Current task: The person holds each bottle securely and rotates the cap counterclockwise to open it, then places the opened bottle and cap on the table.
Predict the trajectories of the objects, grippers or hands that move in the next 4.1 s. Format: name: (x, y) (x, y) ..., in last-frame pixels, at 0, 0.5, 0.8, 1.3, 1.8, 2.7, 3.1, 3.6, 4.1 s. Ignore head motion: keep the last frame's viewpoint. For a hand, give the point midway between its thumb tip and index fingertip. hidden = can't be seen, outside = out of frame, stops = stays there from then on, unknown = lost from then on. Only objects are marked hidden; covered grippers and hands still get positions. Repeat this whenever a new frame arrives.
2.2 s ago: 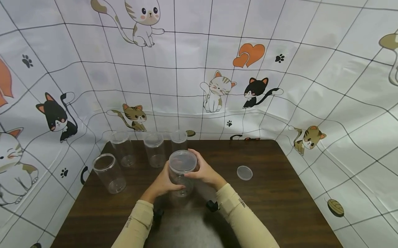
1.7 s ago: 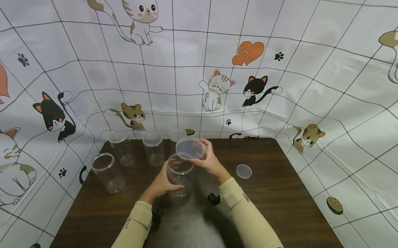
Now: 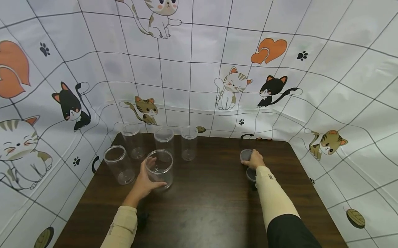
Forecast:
wide clear plastic jar: (160, 169) (150, 169) (149, 170) (149, 171) (149, 172) (127, 189) (111, 192) stops
left hand: (157, 170) (147, 168) (146, 169) (146, 170) (145, 171) (123, 188) (109, 191) (105, 192) (98, 169)

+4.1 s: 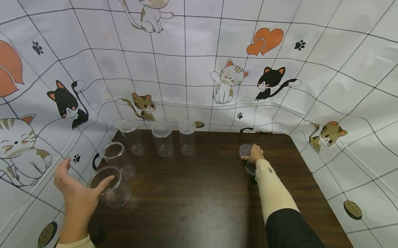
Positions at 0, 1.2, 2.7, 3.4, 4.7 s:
slim clear plastic jar: (187, 141) (188, 140) (192, 154) (193, 163) (190, 172)
small clear round lid: (187, 127) (187, 128) (194, 137) (197, 144) (194, 149)
left hand: (95, 166) (186, 138) (191, 150) (194, 158) (194, 165)
right hand: (245, 150) (245, 150) (199, 136) (193, 144) (192, 147)

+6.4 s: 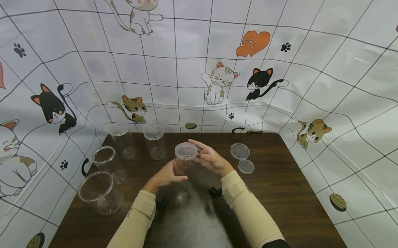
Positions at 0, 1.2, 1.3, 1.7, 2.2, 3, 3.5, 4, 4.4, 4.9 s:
slim clear plastic jar: (184, 175) (184, 177) (182, 175) (180, 168) (187, 181) (180, 171) (185, 182) (179, 167) (185, 176) (181, 174)
right hand: (191, 147) (187, 153) (188, 152) (183, 151) (185, 154) (182, 152) (188, 152) (187, 150) (184, 155) (188, 149)

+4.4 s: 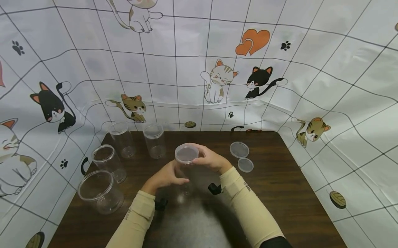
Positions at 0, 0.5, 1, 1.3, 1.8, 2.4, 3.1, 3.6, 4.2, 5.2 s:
slim clear plastic jar: (185, 175) (181, 172) (180, 166) (186, 179) (178, 168) (184, 180) (176, 174) (147, 171) (139, 174) (141, 173)
small clear round lid: (187, 152) (182, 148) (183, 146) (187, 154) (180, 146) (186, 155) (194, 147) (216, 144) (256, 139) (262, 158)
left hand: (188, 170) (184, 165) (182, 162) (189, 172) (181, 163) (188, 173) (179, 171) (148, 168) (141, 173) (140, 172)
right hand: (184, 153) (188, 147) (183, 146) (186, 152) (187, 146) (184, 154) (193, 144) (215, 141) (254, 135) (259, 159)

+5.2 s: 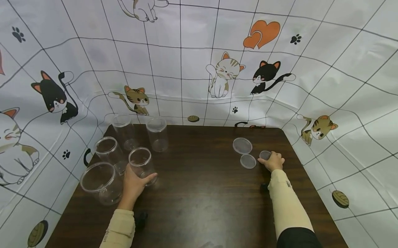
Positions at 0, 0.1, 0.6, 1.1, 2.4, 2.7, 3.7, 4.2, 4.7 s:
medium clear plastic jar: (158, 138) (158, 138) (158, 138) (158, 138) (158, 136) (164, 140) (184, 153) (192, 160) (192, 162)
medium clear round lid: (156, 124) (156, 124) (156, 124) (156, 124) (157, 124) (162, 128) (184, 135) (195, 143) (195, 145)
left hand: (142, 166) (142, 165) (132, 146) (165, 135) (156, 132) (163, 136) (183, 144) (191, 153) (192, 156)
right hand: (262, 156) (262, 156) (263, 156) (263, 156) (263, 155) (263, 155) (218, 135) (192, 142) (190, 144)

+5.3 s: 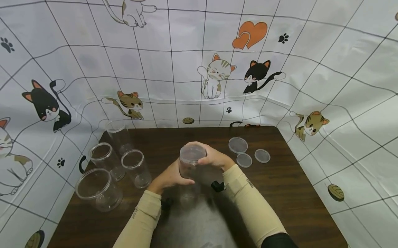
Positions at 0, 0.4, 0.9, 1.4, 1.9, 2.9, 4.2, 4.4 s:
medium clear plastic jar: (190, 176) (187, 161) (189, 167) (189, 178) (186, 160) (184, 158) (184, 161) (185, 164)
medium clear round lid: (193, 153) (191, 146) (192, 148) (192, 152) (190, 147) stops
left hand: (192, 167) (186, 157) (188, 160) (191, 166) (185, 159) (182, 156) (183, 156) (185, 159)
right hand: (189, 153) (187, 146) (187, 148) (189, 151) (185, 145) (189, 144) (185, 144) (183, 146)

